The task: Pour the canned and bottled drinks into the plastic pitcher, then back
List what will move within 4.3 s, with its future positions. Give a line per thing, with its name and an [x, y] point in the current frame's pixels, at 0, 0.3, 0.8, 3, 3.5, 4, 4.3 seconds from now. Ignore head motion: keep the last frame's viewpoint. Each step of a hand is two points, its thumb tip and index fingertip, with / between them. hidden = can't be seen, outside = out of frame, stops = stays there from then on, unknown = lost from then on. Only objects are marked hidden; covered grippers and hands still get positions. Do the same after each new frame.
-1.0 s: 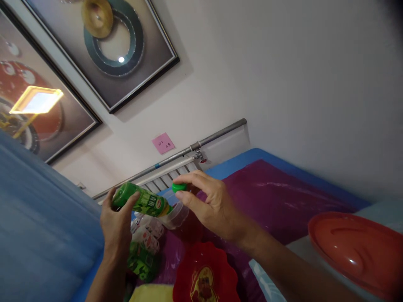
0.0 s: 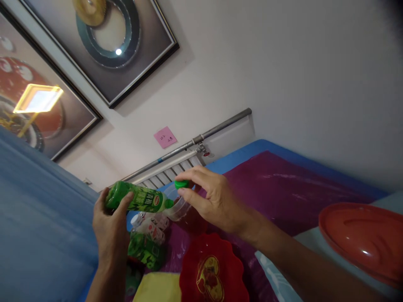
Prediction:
green tea bottle: [137, 199] [136, 202] [130, 228] hidden hidden hidden [160, 258]
green bottle cap: [181, 184] [182, 185] [180, 189] [158, 224] [157, 227] [152, 242] [143, 225]
left hand: [129, 191]/[108, 187] [127, 196]/[105, 193] [119, 235]/[98, 229] unknown
right hand: [182, 189]/[174, 183] [182, 190]/[173, 183] [180, 193]/[172, 187] [163, 226]/[153, 222] [160, 233]/[153, 226] [155, 256]/[144, 240] [162, 231]/[150, 209]

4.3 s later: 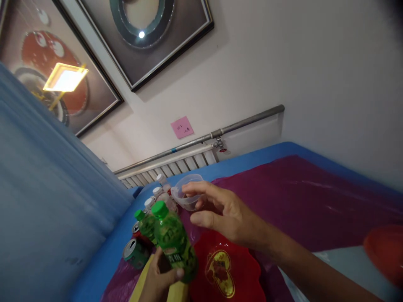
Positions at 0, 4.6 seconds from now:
green tea bottle: [174, 243] [167, 209]
green bottle cap: [159, 209] [161, 195]
red scalloped plate: [222, 270] [219, 258]
left hand: [182, 268]/[176, 242] [191, 231]/[188, 231]
right hand: [193, 219]/[181, 194] [229, 201]/[231, 205]

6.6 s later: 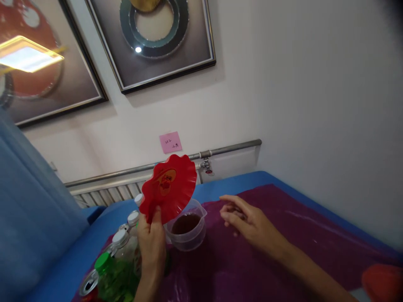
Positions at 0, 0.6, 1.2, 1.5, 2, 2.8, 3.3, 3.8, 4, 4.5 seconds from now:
red scalloped plate: [169, 188] [176, 192] stops
left hand: [157, 202]/[154, 196] [161, 206]/[158, 198] [163, 205]/[161, 200] stops
right hand: [222, 211]/[217, 200] [213, 240]/[195, 217] [213, 237]/[197, 219] stops

